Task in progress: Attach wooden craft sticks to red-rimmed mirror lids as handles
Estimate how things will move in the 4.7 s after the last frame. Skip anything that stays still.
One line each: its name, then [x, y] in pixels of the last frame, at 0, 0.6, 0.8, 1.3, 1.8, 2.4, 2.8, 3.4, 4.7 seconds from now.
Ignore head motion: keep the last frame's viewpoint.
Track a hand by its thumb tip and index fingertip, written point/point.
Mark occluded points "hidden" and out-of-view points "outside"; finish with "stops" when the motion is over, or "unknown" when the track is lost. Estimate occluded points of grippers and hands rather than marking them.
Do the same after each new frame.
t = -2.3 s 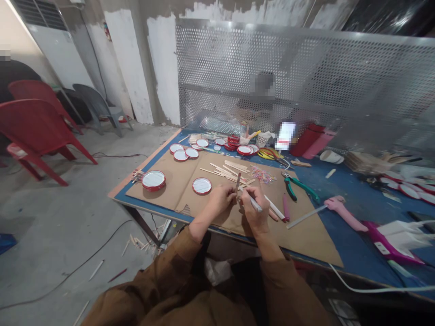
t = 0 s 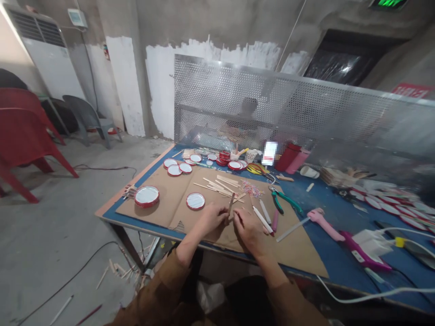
white marker with red end: [262, 219] [262, 219] [262, 219] [262, 219] [255, 212] [253, 205] [252, 209] [252, 214] [250, 212]
right hand: [247, 215]/[243, 215] [255, 217]/[252, 217] [264, 217]/[263, 217] [261, 215]/[265, 221] [268, 211]/[271, 216] [268, 201]/[263, 194] unknown

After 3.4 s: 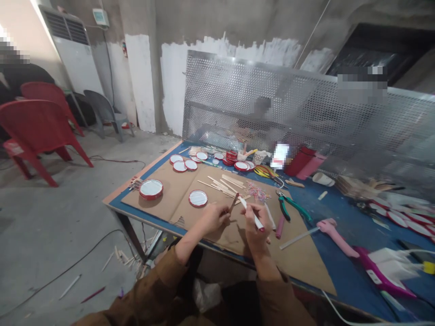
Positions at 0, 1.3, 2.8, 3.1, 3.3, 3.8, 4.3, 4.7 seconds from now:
white marker with red end: [252, 215] [254, 211] [260, 213] stops

